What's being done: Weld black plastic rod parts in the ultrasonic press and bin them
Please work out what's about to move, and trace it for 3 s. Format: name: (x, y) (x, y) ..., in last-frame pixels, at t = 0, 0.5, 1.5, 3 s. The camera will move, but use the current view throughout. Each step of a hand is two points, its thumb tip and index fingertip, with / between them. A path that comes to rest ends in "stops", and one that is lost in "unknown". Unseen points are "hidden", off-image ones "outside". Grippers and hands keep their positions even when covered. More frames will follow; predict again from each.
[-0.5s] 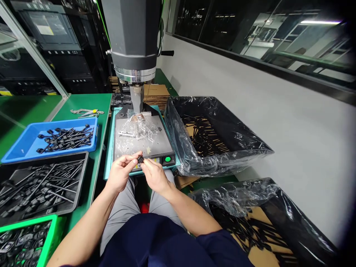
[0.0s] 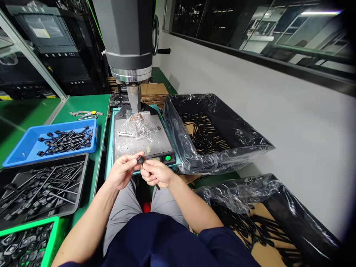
black plastic rod with head: (147, 170) (147, 168) (157, 159) hidden
small black plastic cap: (140, 160) (142, 161) (152, 149) hidden
left hand: (138, 161)/(137, 158) (139, 165)/(140, 162) (149, 152)/(148, 140) (141, 149)/(145, 143)
right hand: (142, 165)/(144, 173) (143, 165)/(148, 175) (151, 149)/(151, 148) (137, 120)/(138, 117)

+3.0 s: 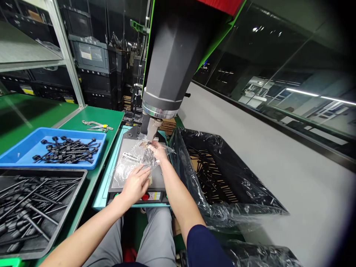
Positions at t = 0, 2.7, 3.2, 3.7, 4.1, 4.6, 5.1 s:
right hand: (149, 146)/(150, 142) (160, 207)/(158, 205) (163, 204)/(161, 203) (175, 198)/(178, 192) (170, 197)/(178, 187) stops

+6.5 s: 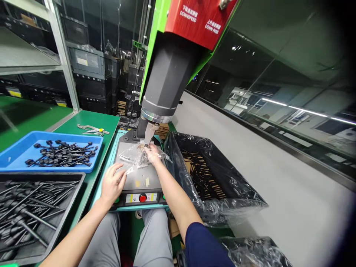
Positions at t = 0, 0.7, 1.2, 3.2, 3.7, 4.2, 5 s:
black plastic rod with head: (147, 149) (145, 194) (121, 182) hidden hidden hidden hidden
small black plastic cap: hidden (143, 192) (117, 172) hidden hidden hidden hidden
black plastic rod with head: hidden hidden hidden hidden (223, 237) (143, 204) (139, 204)
small black plastic cap: hidden hidden hidden hidden hidden (45, 236) (138, 196)
left hand: (124, 174)/(126, 172) (130, 193)/(130, 177) (126, 188)/(124, 190) unknown
right hand: (145, 147)/(145, 144) (139, 199)/(143, 190) (141, 195)/(144, 183) unknown

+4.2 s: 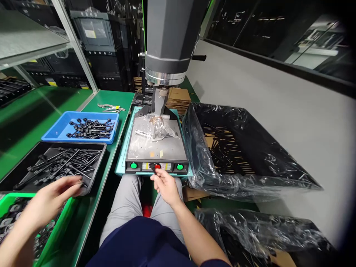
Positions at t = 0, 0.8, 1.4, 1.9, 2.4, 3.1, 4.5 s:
black plastic rod with head: (155, 170) (151, 169) (156, 168) (175, 166) hidden hidden (157, 127)
small black plastic cap: (81, 182) (147, 162) (152, 163) (174, 150) hidden hidden hidden
left hand: (81, 184)/(81, 179) (145, 166)/(147, 161) (151, 167)/(152, 161) (160, 152)/(164, 140) (159, 147)/(165, 136) (157, 143)/(163, 135) (155, 159)/(154, 161)
right hand: (155, 176)/(154, 172) (151, 172)/(148, 171) (153, 171)/(152, 168) (172, 151)/(172, 150) (159, 130)/(159, 125) (157, 117)/(157, 117) (183, 137)/(179, 139)

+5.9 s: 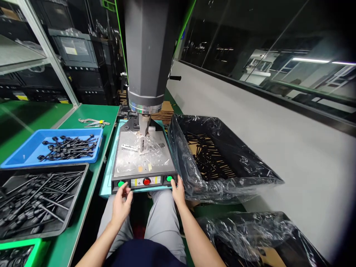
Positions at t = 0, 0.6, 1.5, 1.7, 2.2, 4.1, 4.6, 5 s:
black plastic rod with head: (142, 144) (142, 144) (142, 139) (142, 138) (144, 185) hidden hidden hidden
left hand: (131, 191)/(127, 183) (139, 168)/(138, 163) (135, 168)/(135, 161) (134, 166)/(135, 159) (142, 174)/(142, 169) (34, 226)/(31, 223) outside unknown
right hand: (172, 179)/(176, 174) (162, 170)/(164, 166) (143, 135)/(144, 131) (145, 133)/(146, 130) (146, 179)/(146, 173) (191, 155)/(193, 156) (186, 158)/(182, 160) unknown

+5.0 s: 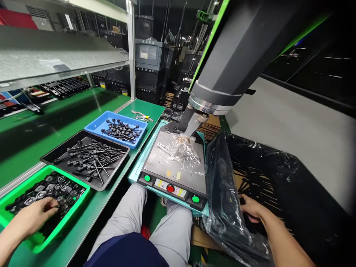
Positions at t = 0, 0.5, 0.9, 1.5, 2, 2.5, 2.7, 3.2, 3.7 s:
black plastic rod with head: hidden (244, 184) (177, 192) (174, 189) (186, 189) (189, 193) (186, 164) (188, 145) (184, 143)
small black plastic cap: hidden (138, 179) (173, 185) (172, 185) (186, 185) (188, 179) (185, 159) hidden hidden

